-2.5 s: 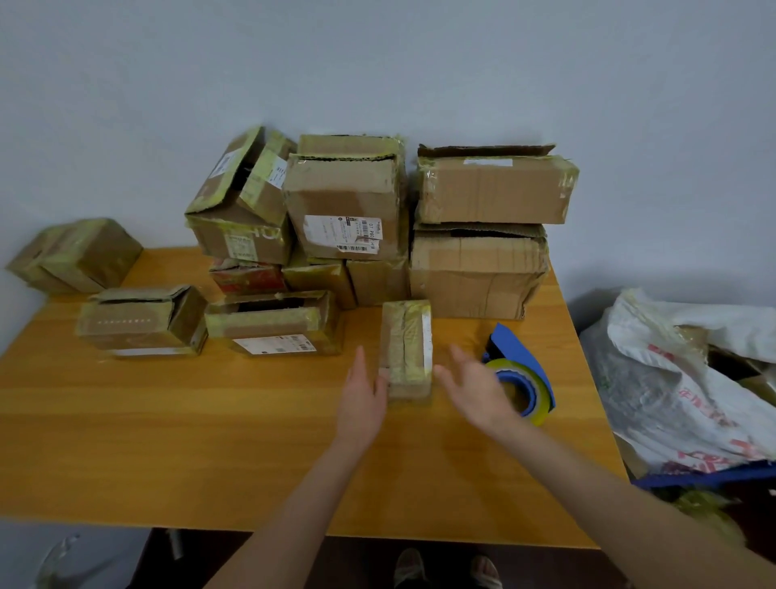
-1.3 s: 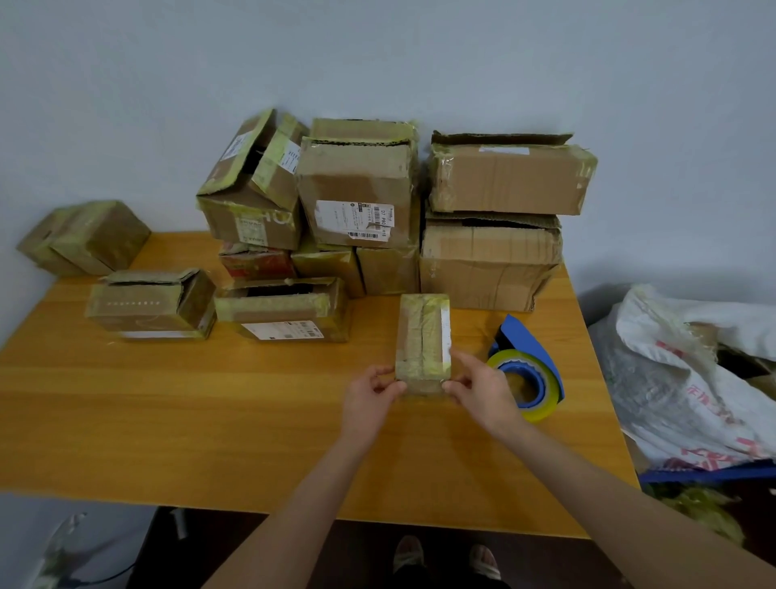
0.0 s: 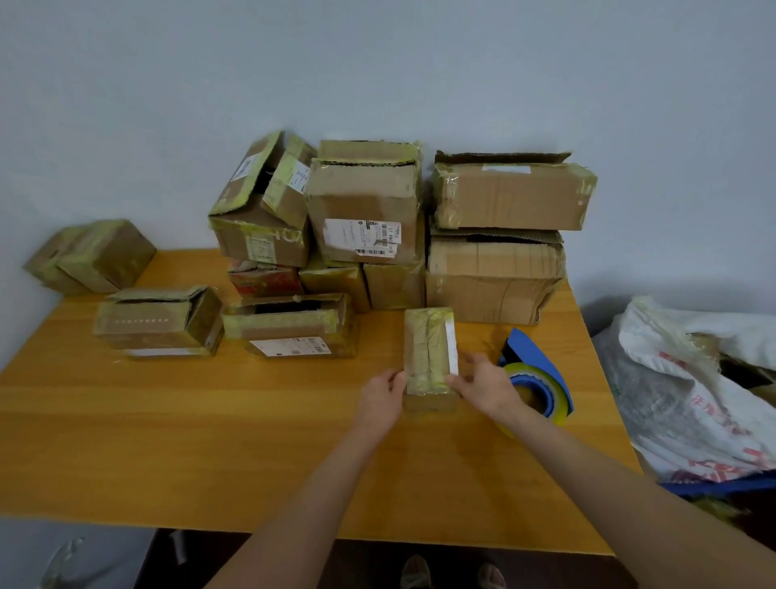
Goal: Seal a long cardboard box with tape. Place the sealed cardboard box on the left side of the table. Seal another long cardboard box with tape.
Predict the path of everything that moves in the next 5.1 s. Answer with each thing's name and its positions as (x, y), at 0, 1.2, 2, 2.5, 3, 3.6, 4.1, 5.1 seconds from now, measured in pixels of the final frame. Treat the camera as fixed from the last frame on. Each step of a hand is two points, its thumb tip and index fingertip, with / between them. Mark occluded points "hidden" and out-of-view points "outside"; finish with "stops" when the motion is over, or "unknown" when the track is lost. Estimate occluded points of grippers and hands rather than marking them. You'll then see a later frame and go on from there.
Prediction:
small taped cardboard box with white label: (430, 357) (289, 396) (262, 402) stops
long cardboard box with white dotted print: (159, 322) (159, 322) (148, 319) (82, 276) (319, 304) (428, 383) (430, 382) (480, 407)
blue tape dispenser with yellowish tape roll: (536, 380) (536, 380) (536, 380) (536, 380) (536, 380) (536, 380) (530, 388) (501, 361)
left hand: (403, 370)/(403, 370) (251, 397)/(249, 382) (120, 314)/(91, 325) (17, 273)/(8, 284) (248, 298)/(239, 306) (391, 380)/(359, 368) (396, 388)/(394, 357) (438, 401)/(432, 374)
right hand: (446, 373)/(464, 359) (289, 433)/(294, 391) (142, 321)/(205, 304) (122, 276)/(174, 259) (375, 293)/(391, 282) (474, 366)/(488, 371) (536, 402)/(555, 404) (511, 382)/(502, 338)

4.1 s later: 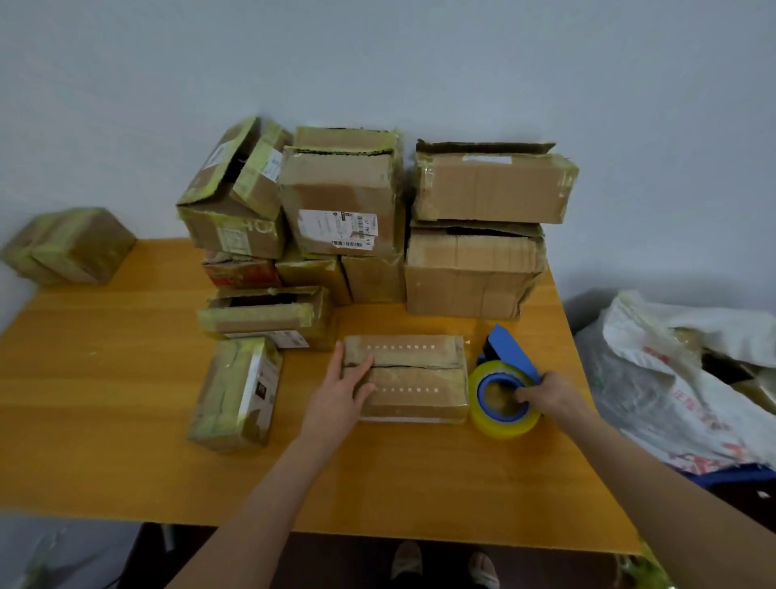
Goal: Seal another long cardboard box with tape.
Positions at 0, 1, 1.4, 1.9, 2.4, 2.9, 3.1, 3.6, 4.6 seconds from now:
long cardboard box with white dotted print: (405, 378) (453, 404) (446, 403) (446, 403) (446, 403) (446, 403) (450, 400) (448, 396) (438, 396)
blue tape dispenser with yellowish tape roll: (506, 384) (469, 360) (470, 355) (455, 363) (470, 370) (466, 366) (467, 367) (525, 369) (566, 399)
left hand: (371, 383)/(370, 352) (413, 397)/(408, 369) (399, 329)/(411, 353) (391, 352)/(396, 352) (356, 372)/(362, 383) (373, 376)/(360, 350) (432, 407)/(411, 358) (431, 420)/(409, 358) (426, 417)/(422, 361)
right hand: (513, 397)/(532, 399) (482, 379)/(475, 334) (491, 376)/(489, 337) (470, 375)/(458, 329) (476, 379)/(458, 330) (461, 375)/(451, 324) (454, 378)/(447, 319) (516, 378)/(495, 332) (550, 408)/(531, 366)

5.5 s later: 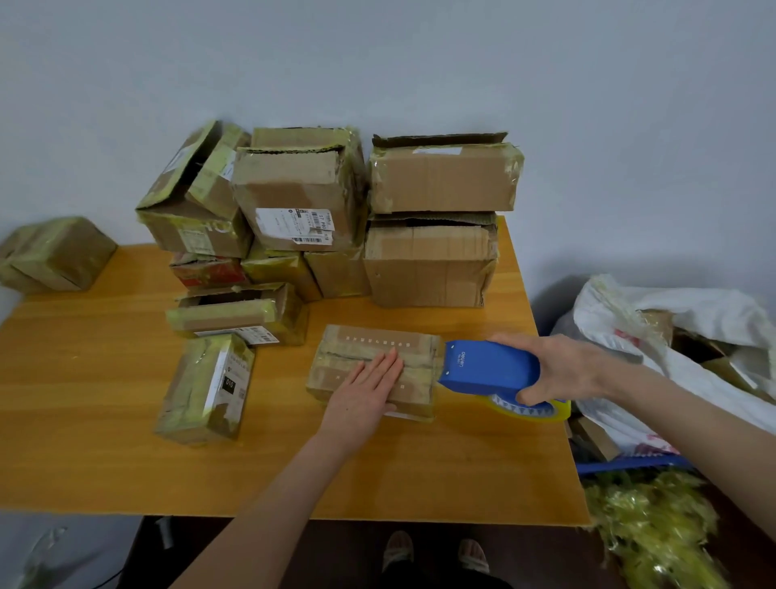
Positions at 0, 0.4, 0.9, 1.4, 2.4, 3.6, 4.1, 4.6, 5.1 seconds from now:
long cardboard box with white dotted print: (375, 372) (376, 371) (369, 365) (370, 366) (362, 363) (375, 348) stops
blue tape dispenser with yellowish tape roll: (502, 376) (510, 381) (485, 381) (508, 386) (493, 358) (447, 337) (436, 337) (437, 358) (486, 379)
left hand: (397, 397)/(399, 350) (395, 402)/(400, 352) (434, 396)/(420, 344) (430, 396)/(420, 346) (424, 377)/(394, 337) (392, 299)/(400, 317) (374, 317)/(380, 334) (332, 349)/(336, 362) (330, 365)/(335, 381)
right hand: (513, 394)/(480, 338) (528, 402)/(491, 343) (482, 401)/(469, 341) (521, 406)/(495, 345) (484, 364)/(482, 322) (461, 356)/(437, 317) (450, 357)/(432, 319) (448, 379)/(420, 323) (495, 398)/(470, 345)

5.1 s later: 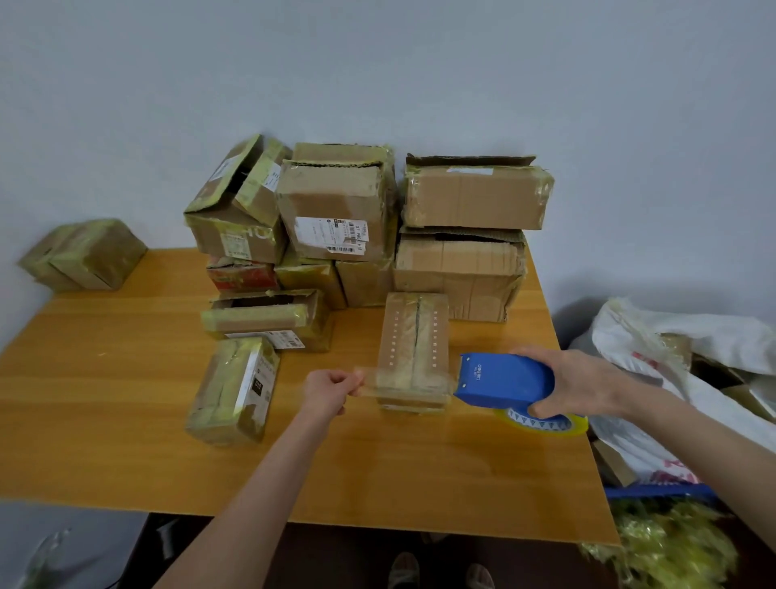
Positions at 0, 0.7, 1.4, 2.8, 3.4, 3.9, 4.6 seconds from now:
blue tape dispenser with yellowish tape roll: (518, 390) (496, 397) (508, 398) (505, 376) (486, 387) (498, 379) (498, 379)
left hand: (361, 370)/(365, 386) (370, 377)/(368, 398) (421, 423)/(434, 367) (427, 425)/(438, 364) (405, 403)/(400, 358) (388, 386)/(379, 362) (396, 397)/(375, 383)
right hand: (526, 409)/(501, 356) (502, 420)/(486, 365) (509, 420)/(497, 360) (494, 360)/(504, 356) (479, 368)/(486, 341) (441, 386)/(446, 360) (428, 395)/(438, 362)

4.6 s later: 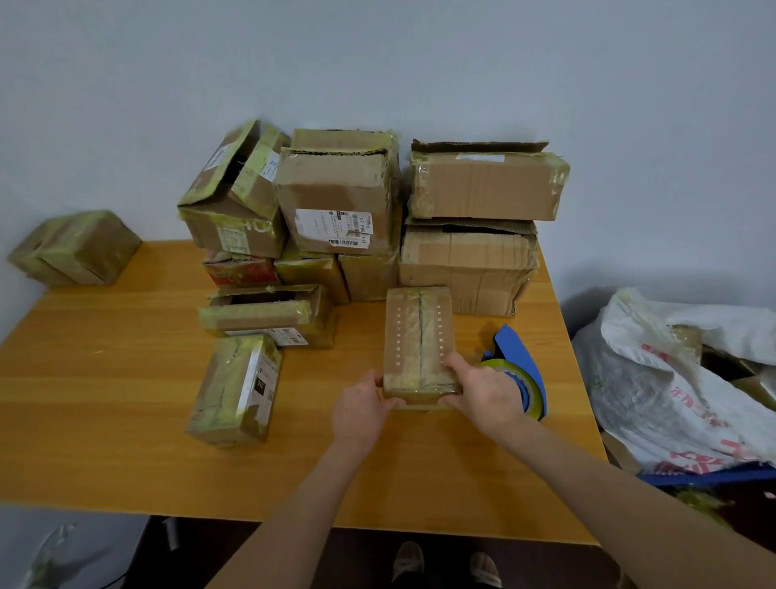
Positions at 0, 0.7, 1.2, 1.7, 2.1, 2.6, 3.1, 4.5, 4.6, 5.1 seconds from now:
long cardboard box with white dotted print: (420, 345) (394, 347) (369, 347) (361, 365) (400, 357) (412, 362) (414, 356) (407, 354) stops
blue tape dispenser with yellowish tape roll: (515, 374) (515, 374) (515, 374) (515, 374) (515, 374) (506, 383) (493, 382) (506, 386) (508, 387) (504, 393)
left hand: (404, 396)/(382, 382) (395, 391)/(386, 341) (358, 398)/(365, 354) (327, 398)/(350, 371) (385, 379)/(356, 345) (434, 421)/(398, 349) (431, 411)/(398, 344) (350, 374)/(352, 387) (350, 376)/(350, 390) (360, 383)/(359, 398)
right hand: (437, 394)/(446, 359) (440, 366)/(432, 360) (426, 312)/(453, 301) (391, 321)/(410, 303) (409, 363)/(435, 358) (511, 400)/(528, 406) (492, 374)/(502, 378) (525, 405)/(498, 356) (528, 406)/(500, 353) (520, 416)/(483, 354)

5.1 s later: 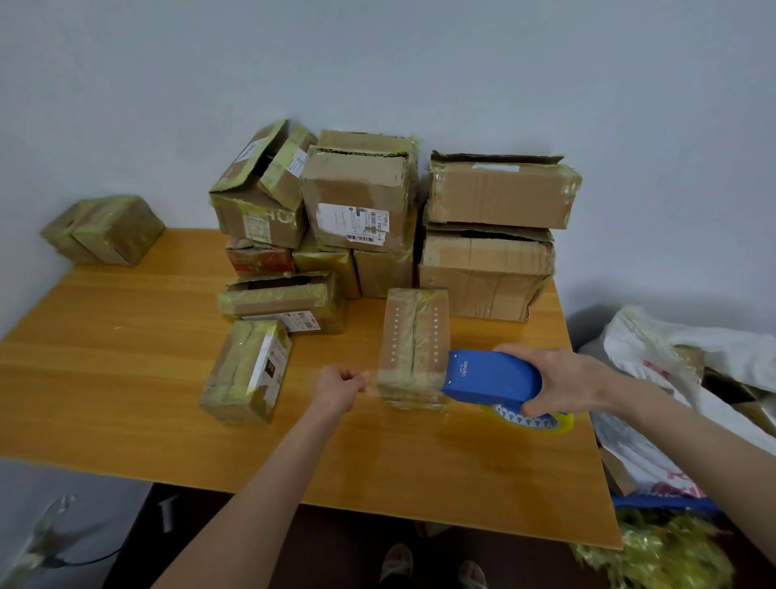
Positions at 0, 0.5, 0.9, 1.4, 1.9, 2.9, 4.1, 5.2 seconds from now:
blue tape dispenser with yellowish tape roll: (504, 386) (490, 394) (492, 395) (522, 407) (500, 405) (498, 374) (510, 372) (510, 372)
left hand: (366, 372)/(364, 385) (368, 368)/(365, 376) (421, 414)/(430, 363) (411, 416)/(427, 362) (411, 417)/(427, 363) (393, 372)/(359, 343) (392, 387)/(376, 373) (389, 366)/(380, 359)
right hand: (518, 411)/(486, 351) (506, 420)/(480, 359) (488, 417)/(478, 356) (526, 430)/(507, 373) (495, 416)/(483, 386) (480, 358)/(499, 338) (435, 392)/(447, 355) (427, 378)/(442, 373)

